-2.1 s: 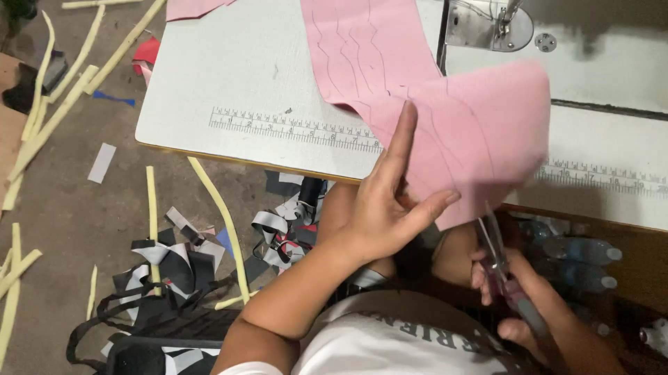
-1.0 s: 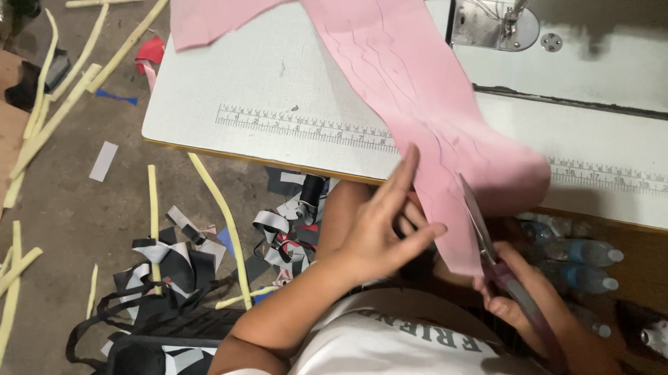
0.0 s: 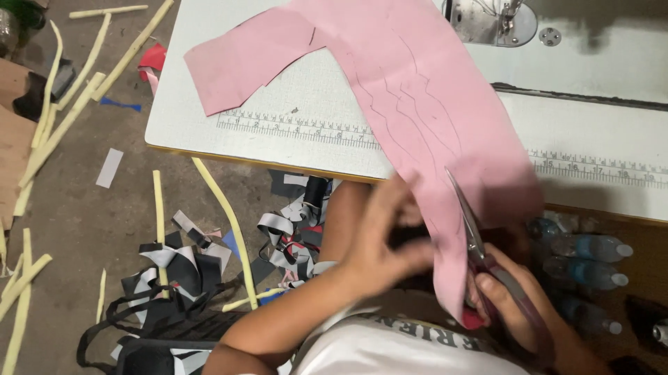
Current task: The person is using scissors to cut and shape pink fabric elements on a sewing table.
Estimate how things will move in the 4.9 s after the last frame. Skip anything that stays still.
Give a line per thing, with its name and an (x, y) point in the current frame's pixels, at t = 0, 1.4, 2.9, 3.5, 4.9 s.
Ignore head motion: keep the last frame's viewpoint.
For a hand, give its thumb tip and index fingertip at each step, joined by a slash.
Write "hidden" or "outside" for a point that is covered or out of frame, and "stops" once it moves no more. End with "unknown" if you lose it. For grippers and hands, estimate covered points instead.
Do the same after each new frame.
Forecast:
purple-handled scissors: (477, 255) (465, 241) (484, 248) (559, 249) (490, 226)
large pink fabric sheet: (412, 104) (423, 112) (438, 149) (395, 28) (393, 37)
left hand: (438, 252)/(415, 179) (425, 232)/(416, 193) (405, 218)/(420, 134) outside (453, 152)/(438, 80)
right hand: (480, 276)/(465, 271) (473, 259)/(444, 250) (521, 293)/(460, 262) (603, 296)/(516, 254) (483, 275)/(465, 219)

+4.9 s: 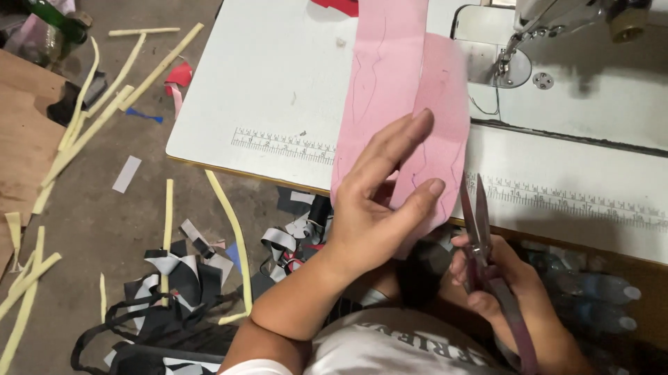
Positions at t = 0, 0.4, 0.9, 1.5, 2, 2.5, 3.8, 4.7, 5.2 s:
purple-handled scissors: (479, 253) (480, 251) (481, 250) (481, 247) (489, 257) (488, 254) (500, 257) (471, 259) (468, 255)
small pink fabric strip: (440, 135) (462, 147) (464, 142) (466, 138) (474, 178) (478, 176) (471, 211) (425, 151) (436, 153)
left hand: (438, 181)/(425, 120) (455, 198)/(446, 135) (459, 197)/(447, 138) (448, 184)/(446, 144) (470, 206)/(446, 155) (466, 205)/(452, 147) (467, 221)/(439, 124) (419, 163)/(400, 122) (441, 185)/(429, 139)
right hand: (470, 299)/(458, 245) (471, 296)/(456, 242) (465, 292)/(461, 247) (468, 291)/(462, 249) (490, 290)/(451, 254) (486, 283)/(462, 260) (456, 282)/(479, 242) (462, 291)/(449, 246) (459, 291)/(444, 243)

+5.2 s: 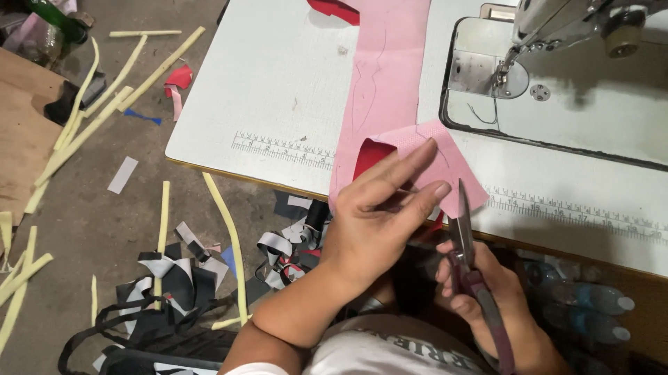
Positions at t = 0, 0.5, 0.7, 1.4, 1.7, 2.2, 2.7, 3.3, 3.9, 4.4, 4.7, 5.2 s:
purple-handled scissors: (466, 264) (464, 268) (471, 266) (473, 269) (479, 271) (487, 277) (486, 271) (473, 268) (473, 270) (470, 274) (474, 275) (474, 270)
small pink fabric strip: (436, 161) (428, 161) (446, 176) (454, 181) (447, 179) (467, 186) (469, 187) (447, 185) (452, 195) (452, 172) (460, 165) (462, 169)
left hand: (441, 193)/(429, 148) (424, 184)/(390, 117) (449, 214)/(435, 140) (442, 243)/(459, 151) (443, 237)/(450, 154) (463, 217)/(448, 165) (457, 202)/(453, 168) (433, 221)/(442, 143) (436, 231)/(459, 156) (448, 219)/(430, 127) (454, 225)/(438, 134) (445, 235)/(451, 148)
right hand: (457, 299)/(441, 251) (455, 301)/(443, 265) (465, 300)/(449, 253) (468, 310)/(453, 266) (473, 313)/(467, 288) (477, 314)/(450, 258) (487, 250)/(449, 258) (476, 322)/(451, 263) (470, 321)/(452, 268) (481, 330)/(449, 280) (483, 319)/(448, 255) (480, 326)/(452, 266)

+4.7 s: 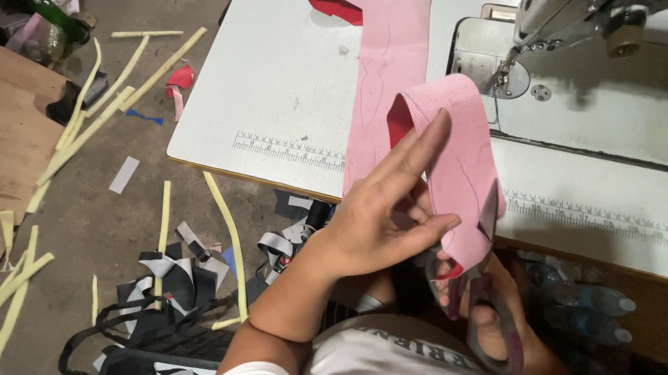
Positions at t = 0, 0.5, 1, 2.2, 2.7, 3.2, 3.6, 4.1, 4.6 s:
purple-handled scissors: (475, 273) (475, 268) (480, 263) (475, 261) (476, 260) (477, 263) (478, 267) (486, 264) (483, 257)
small pink fabric strip: (461, 161) (463, 166) (472, 167) (454, 165) (457, 154) (464, 158) (463, 157) (489, 166) (471, 165)
left hand: (456, 222)/(439, 131) (446, 232)/(453, 145) (454, 217)/(454, 143) (445, 191)/(432, 120) (457, 189)/(433, 108) (452, 208)/(463, 128) (458, 198)/(463, 127) (491, 203)/(471, 155) (469, 189)/(450, 137)
right hand: (484, 316)/(449, 253) (481, 323)/(453, 264) (482, 318)/(464, 267) (470, 301)/(448, 261) (474, 303)/(450, 257) (468, 304)/(457, 261) (469, 310)/(457, 268) (491, 296)/(466, 253) (477, 296)/(459, 263)

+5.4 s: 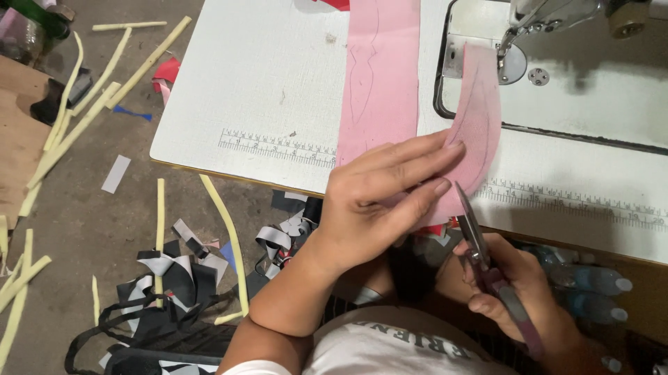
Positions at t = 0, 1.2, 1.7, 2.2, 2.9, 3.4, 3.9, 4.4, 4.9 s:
purple-handled scissors: (480, 258) (495, 254) (526, 242) (505, 263) (480, 257) (474, 257) (472, 262) (478, 258) (481, 262)
small pink fabric strip: (472, 146) (488, 169) (503, 211) (459, 232) (433, 159) (439, 168) (432, 160) (454, 176) (454, 179)
left hand: (443, 184)/(452, 151) (466, 214)/(471, 165) (473, 246)/(491, 195) (465, 227)/(446, 117) (429, 186)/(416, 129) (452, 192)/(436, 139) (440, 188)/(407, 116) (457, 222)/(452, 139) (449, 237)/(462, 144)
right hand: (473, 303)/(460, 256) (491, 295)/(474, 246) (513, 282)/(500, 257) (466, 284)/(487, 257) (468, 289)/(460, 240) (469, 302)/(454, 248) (462, 301)/(451, 258) (475, 303)/(460, 255) (470, 305)/(461, 263)

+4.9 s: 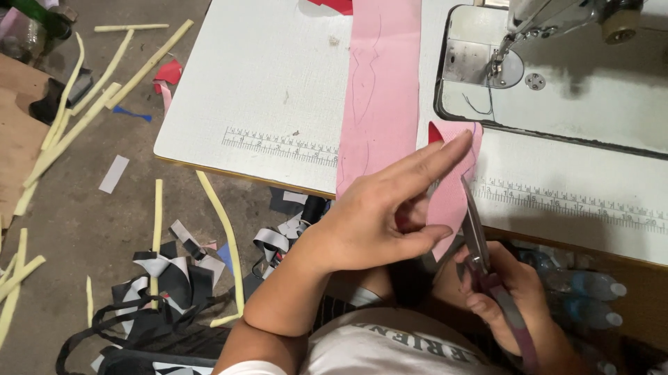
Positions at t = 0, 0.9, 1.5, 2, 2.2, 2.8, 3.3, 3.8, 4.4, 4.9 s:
small pink fabric strip: (454, 177) (459, 175) (431, 188) (439, 178) (440, 181) (462, 167) (453, 171) (461, 167) (462, 167) (470, 166)
left hand: (449, 234)/(462, 143) (461, 196)/(453, 141) (434, 202)/(451, 142) (442, 212)/(468, 160) (444, 212)/(469, 159) (461, 210)/(451, 130) (447, 214)/(452, 132) (455, 205)/(456, 143) (449, 201)/(457, 145) (455, 219)/(469, 142)
right hand: (468, 302)/(459, 262) (469, 289)/(449, 251) (483, 308)/(451, 260) (478, 308)/(455, 256) (471, 300)/(459, 258) (482, 303)/(451, 239) (474, 297)/(452, 269) (478, 303)/(462, 254) (471, 301)/(457, 248) (474, 298)/(463, 253)

